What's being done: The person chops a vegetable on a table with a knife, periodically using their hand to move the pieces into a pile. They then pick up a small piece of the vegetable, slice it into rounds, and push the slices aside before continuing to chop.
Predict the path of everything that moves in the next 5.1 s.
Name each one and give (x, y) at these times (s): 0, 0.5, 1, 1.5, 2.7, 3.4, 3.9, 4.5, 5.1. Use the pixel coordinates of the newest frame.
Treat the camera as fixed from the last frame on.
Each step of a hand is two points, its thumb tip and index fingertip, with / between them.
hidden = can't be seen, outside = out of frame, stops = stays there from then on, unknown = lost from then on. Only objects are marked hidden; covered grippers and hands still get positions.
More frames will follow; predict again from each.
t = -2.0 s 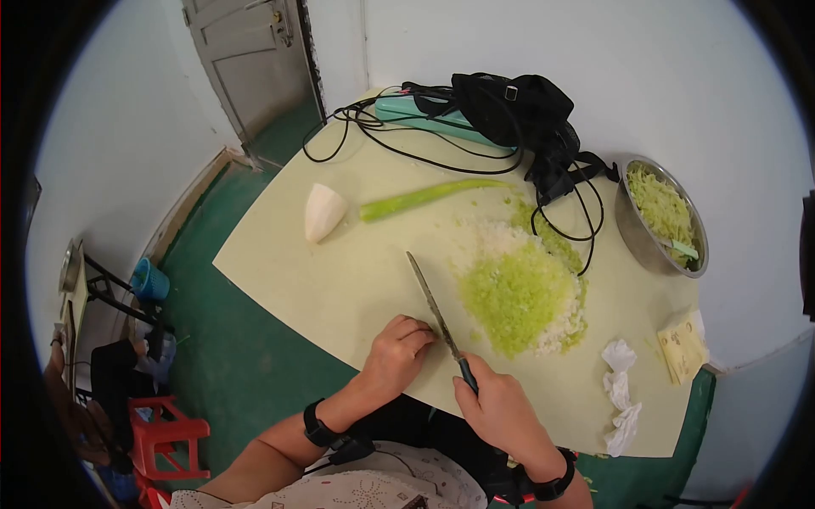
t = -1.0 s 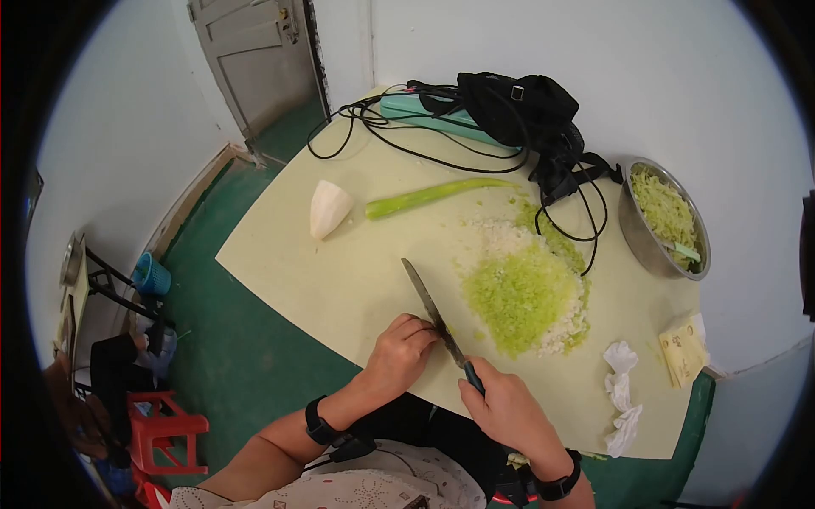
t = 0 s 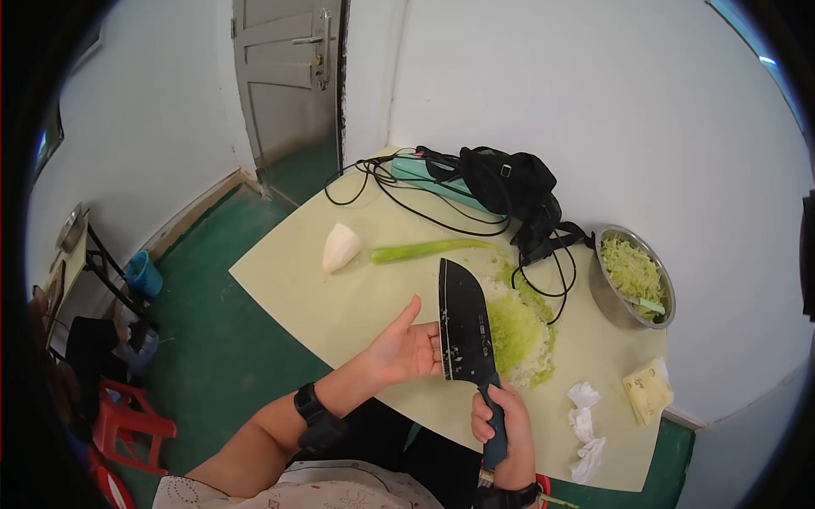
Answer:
black kitchen knife with teal handle: (476, 356) (497, 361) (499, 378) (452, 371) (476, 377) (478, 376) (477, 378) (465, 376) (454, 375)
small bunch of green vegetable slices: (427, 351) (430, 347) (437, 355) (407, 350) (430, 354) stops
left hand: (411, 295)/(462, 327) (410, 309)/(443, 330) (433, 345)/(446, 325) (421, 357)/(432, 342) (428, 349)/(442, 350) (424, 351)/(439, 349) (415, 360)/(441, 354) (427, 364)/(433, 356) (424, 364)/(427, 344)
right hand: (492, 385)/(479, 379) (507, 391)/(498, 385) (506, 410)/(499, 407) (461, 433)/(470, 399) (472, 434)/(487, 409) (472, 435)/(490, 412) (471, 436)/(490, 412) (460, 428)/(474, 409) (453, 421)/(463, 402)

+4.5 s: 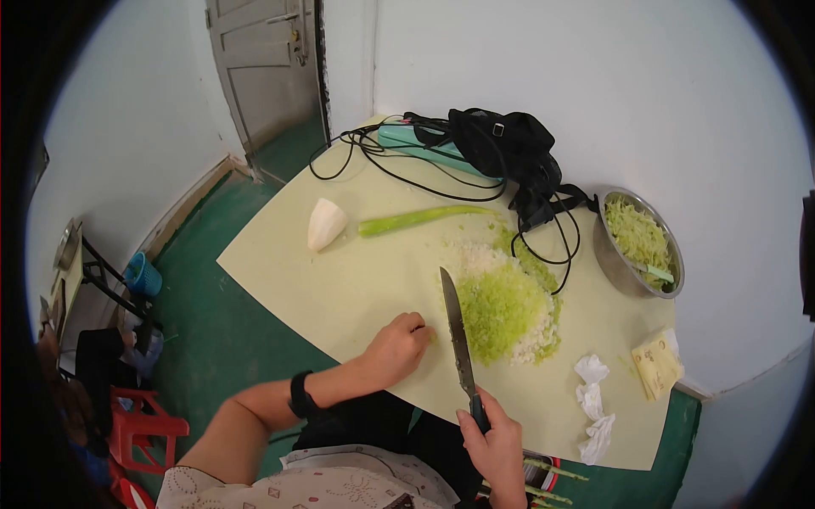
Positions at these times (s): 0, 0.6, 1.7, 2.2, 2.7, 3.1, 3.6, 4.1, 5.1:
black kitchen knife with teal handle: (463, 356) (451, 356) (456, 357) (449, 354) (437, 351) (438, 351) (434, 350) (436, 348) (432, 343)
right hand: (460, 414)/(475, 391) (452, 406)/(463, 385) (454, 407)/(465, 387) (450, 404)/(461, 383) (438, 401)/(452, 378) (442, 392)/(449, 376) (441, 397)/(448, 379) (444, 397)/(448, 376) (441, 387)/(444, 371)

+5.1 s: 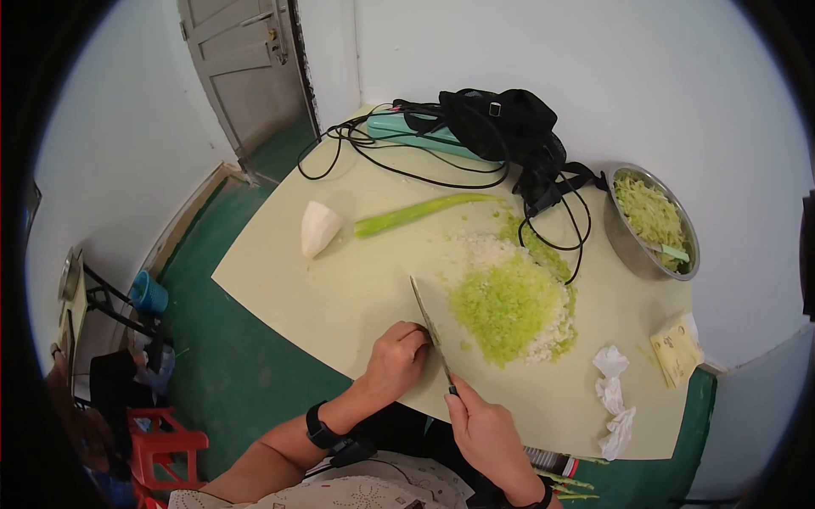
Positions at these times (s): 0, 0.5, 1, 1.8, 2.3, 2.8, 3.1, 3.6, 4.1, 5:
left hand: (423, 344)/(428, 340) (422, 344)/(426, 340) (422, 345)/(426, 335) (419, 346)/(422, 333) (420, 349)/(423, 342) (417, 348)/(420, 340) (418, 348)/(421, 344) (417, 350)/(420, 345) (410, 347)/(410, 338) (413, 354)/(413, 346)

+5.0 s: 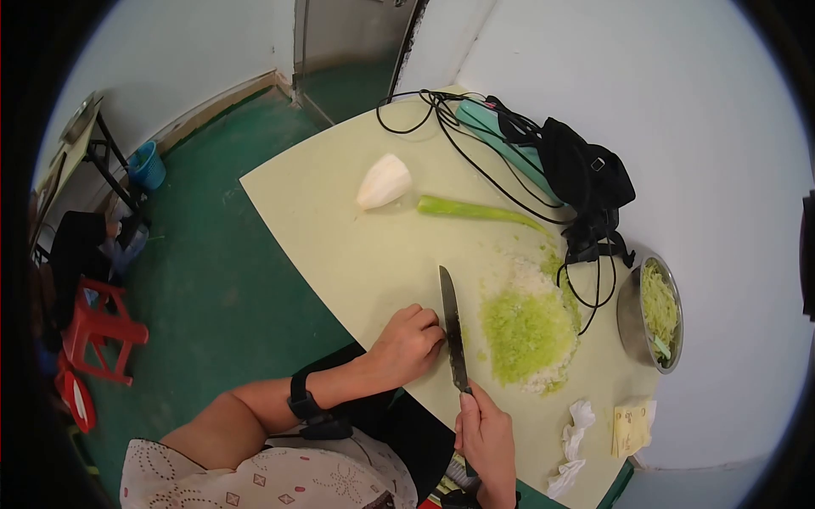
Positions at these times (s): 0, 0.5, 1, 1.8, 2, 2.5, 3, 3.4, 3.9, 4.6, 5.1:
black kitchen knife with teal handle: (457, 354) (452, 359) (477, 351) (453, 348) (450, 350) (452, 348) (462, 344) (468, 348) (456, 340) (454, 336) (498, 359)
left hand: (435, 346)/(440, 339) (432, 345)/(435, 343) (418, 325)/(440, 303) (405, 320)/(415, 306) (407, 324)/(410, 316) (412, 327)/(415, 319) (411, 328)/(416, 321) (414, 328)/(419, 322) (410, 324)/(414, 318) (410, 324)/(414, 317) (433, 335)/(440, 324)
right hand: (465, 397)/(460, 381) (459, 402)/(457, 387) (481, 388)/(474, 374) (458, 389)/(453, 374) (458, 389)/(452, 374) (459, 385)/(455, 372) (465, 387)/(462, 371) (473, 384)/(468, 370) (461, 379)/(458, 364) (459, 372)/(455, 356) (499, 390)/(495, 377)

